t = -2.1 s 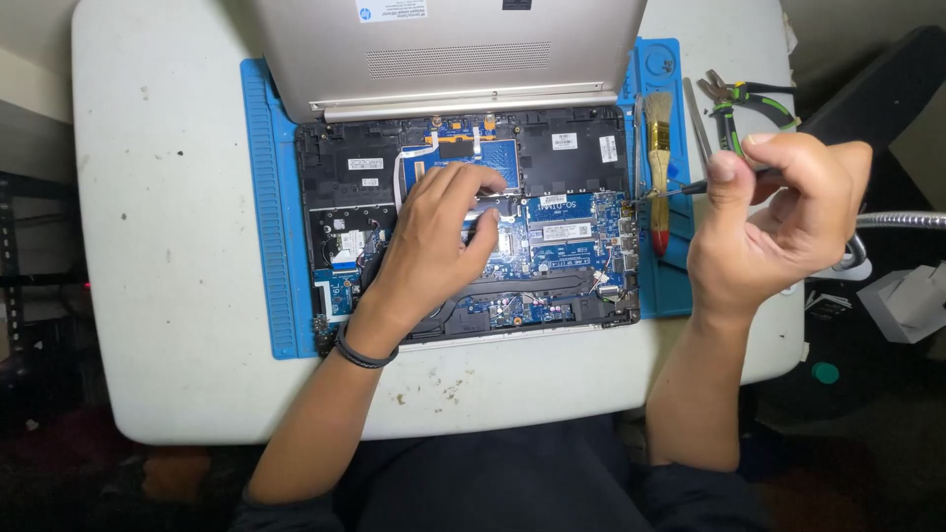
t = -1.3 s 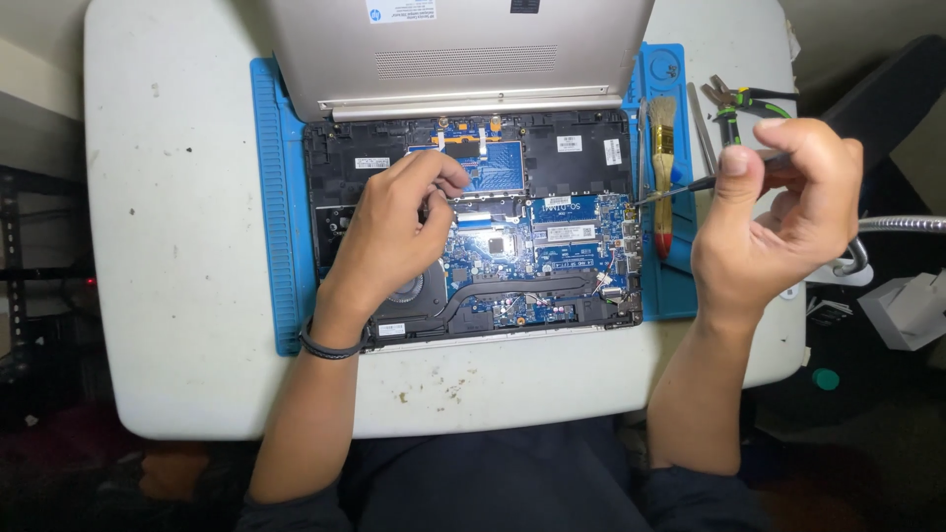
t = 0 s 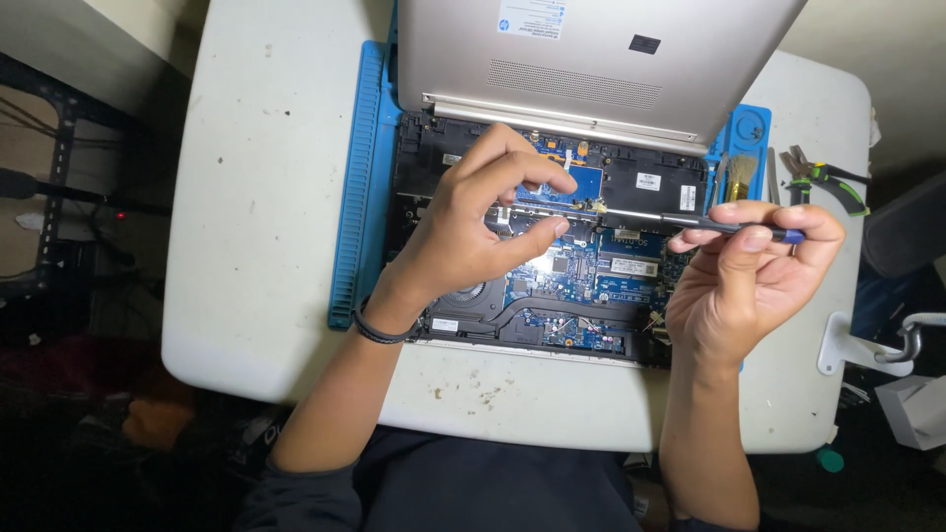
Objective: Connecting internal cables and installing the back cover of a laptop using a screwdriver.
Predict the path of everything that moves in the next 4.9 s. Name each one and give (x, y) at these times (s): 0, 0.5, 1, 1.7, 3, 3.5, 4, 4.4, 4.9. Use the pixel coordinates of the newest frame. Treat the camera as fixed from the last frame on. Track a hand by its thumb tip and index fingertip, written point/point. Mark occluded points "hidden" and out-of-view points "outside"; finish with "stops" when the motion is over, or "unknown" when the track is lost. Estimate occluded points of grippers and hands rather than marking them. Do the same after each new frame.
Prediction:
black precision screwdriver with blue cap: (689, 220) (678, 227) (657, 231) (729, 241) (718, 238) (652, 261) (496, 313) (470, 319) (481, 320)
left hand: (561, 220)/(567, 192) (569, 212)/(564, 197) (570, 196)/(568, 199) (558, 187)/(552, 187) (544, 195)/(546, 207) (460, 178)/(492, 207) (438, 163)/(469, 236) (419, 160)/(458, 239) (417, 157)/(464, 232)
right hand: (760, 223)/(784, 222) (739, 254)/(777, 258) (719, 269)/(755, 279) (825, 273)/(855, 277) (811, 258)/(842, 250) (743, 260)/(776, 249) (556, 311)/(584, 299) (519, 324)/(540, 307) (538, 324)/(563, 311)

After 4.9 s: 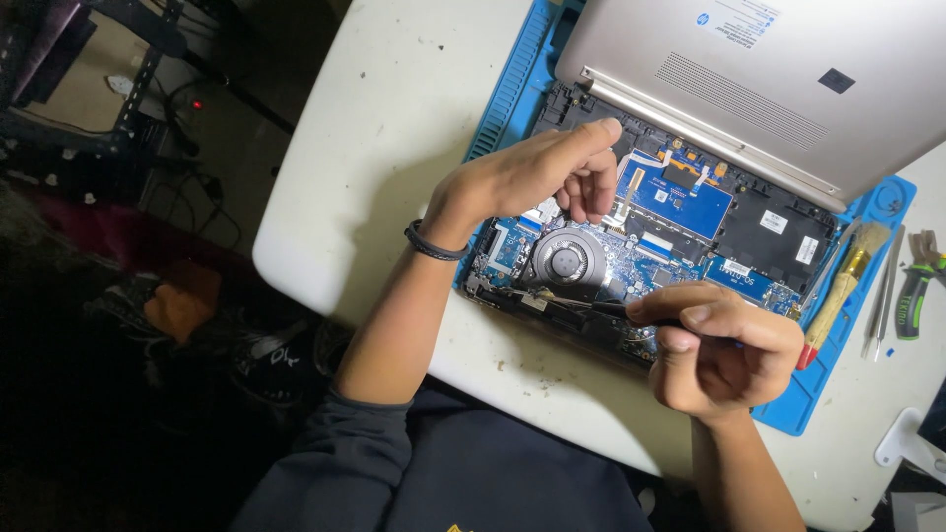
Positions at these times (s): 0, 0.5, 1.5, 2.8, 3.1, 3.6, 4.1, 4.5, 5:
black precision screwdriver with blue cap: (612, 307) (639, 296) (579, 306) (790, 250) (811, 252) (816, 253) (823, 253) (825, 256) (811, 261)
left hand: (612, 126)/(602, 217) (583, 81)/(599, 187) (610, 113)/(601, 217) (614, 228)/(633, 223) (628, 231)/(621, 227) (633, 228)/(635, 212) (636, 223)/(640, 211) (638, 220)/(636, 218) (633, 220)/(622, 221)
right hand: (678, 328)/(708, 323) (717, 316)/(746, 309) (625, 325)/(634, 332) (942, 280)/outside outside outside outside outside outside

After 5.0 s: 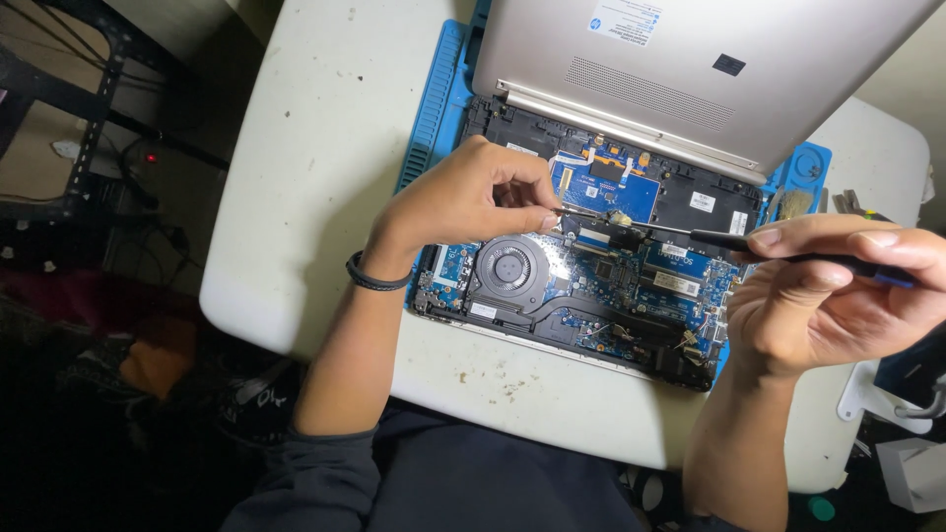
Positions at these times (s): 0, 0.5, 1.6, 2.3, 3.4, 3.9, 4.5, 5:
black precision screwdriver with blue cap: (712, 238) (713, 234) (496, 310) (476, 317) (427, 298) (424, 294) (428, 297) (417, 298)
left hand: (556, 220)/(545, 222) (555, 218)/(544, 222) (521, 141)/(535, 205) (522, 136)/(533, 207) (509, 125)/(534, 198) stops
right hand: (838, 249)/(869, 254) (832, 242)/(874, 238) (539, 326)/(536, 316) (509, 343)/(503, 350) (440, 313)/(426, 275) (445, 313)/(411, 277) (421, 316)/(429, 298) (424, 313)/(402, 286)

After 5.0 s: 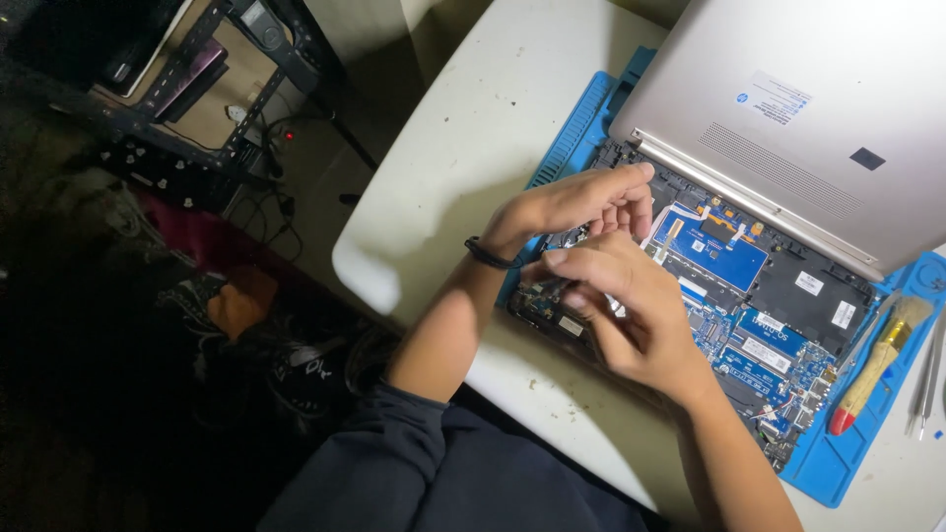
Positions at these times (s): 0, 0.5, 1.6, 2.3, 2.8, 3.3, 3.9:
black precision screwdriver with blue cap: (553, 278) (563, 277) (567, 288) (553, 299) (553, 301) (706, 250) (779, 247)
left hand: (653, 164)/(647, 235) (650, 165)/(646, 236) (652, 164)/(642, 236) (651, 167)/(642, 237) (653, 168)/(643, 238) (657, 176)/(660, 237) (688, 253)/(691, 247)
right hand: (555, 293)/(544, 265) (550, 292)/(570, 273) (556, 298)/(567, 279) (557, 308)/(553, 303) (581, 342)/(553, 295) (797, 239)/(833, 237) (874, 248)/(901, 246)

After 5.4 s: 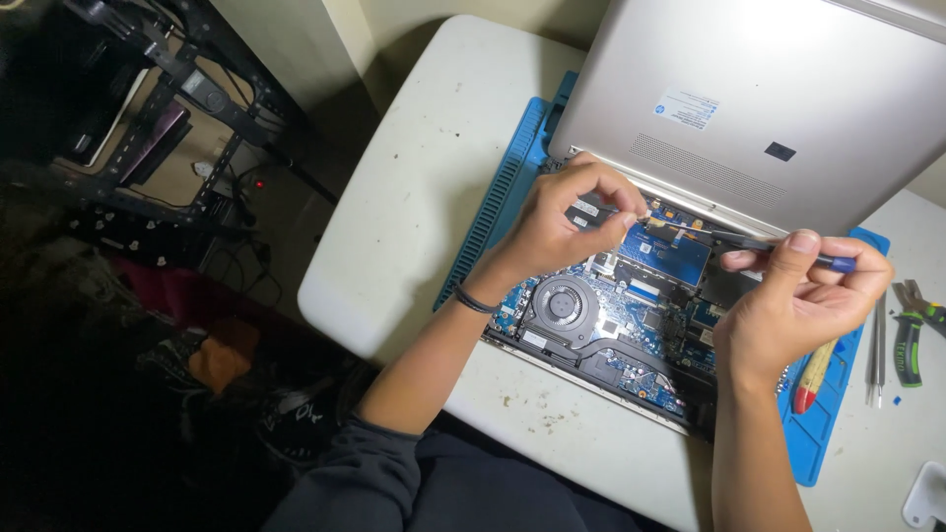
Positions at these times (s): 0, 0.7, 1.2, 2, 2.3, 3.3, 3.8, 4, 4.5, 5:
black precision screwdriver with blue cap: (730, 239) (784, 251) (777, 252) (613, 299) (564, 315) (494, 291) (494, 292) (482, 295) (494, 297) (497, 289)
left hand: (629, 214)/(630, 217) (636, 216)/(622, 209) (631, 224)/(614, 222) (582, 184)/(587, 239) stops
right hand: (813, 232)/(822, 254) (890, 256)/(897, 271) (878, 256)/(900, 266) (676, 295)/(698, 285) (596, 317)/(614, 306) (506, 311)/(499, 286) (491, 299)/(492, 282) (500, 301)/(485, 287) (495, 310)/(485, 284) (506, 293)/(501, 276)

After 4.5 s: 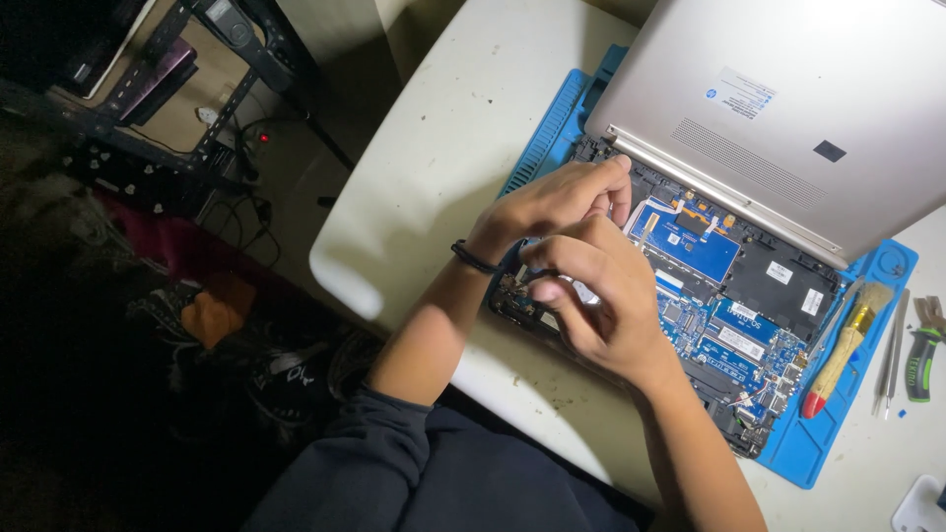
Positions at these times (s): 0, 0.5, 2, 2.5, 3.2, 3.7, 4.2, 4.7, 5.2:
black precision screwdriver with blue cap: (535, 273) (537, 265) (505, 266) (529, 262) (521, 258) (532, 261) (641, 238) (748, 284) (850, 337)
left hand: (624, 177)/(625, 226) (626, 170)/(622, 228) (626, 173)/(620, 231) (624, 188)/(619, 225) (627, 170)/(616, 228) (625, 166)/(616, 231) (638, 166)/(638, 220) (728, 264)/(722, 280) (678, 141)/(686, 99)
right hand: (536, 286)/(525, 258) (546, 270)/(543, 252) (502, 285)/(498, 269) (521, 279)/(526, 218) (536, 274)/(537, 230) (552, 261)/(539, 246) (684, 214)/(683, 219) (763, 282)/(764, 282) (839, 354)/(841, 353)

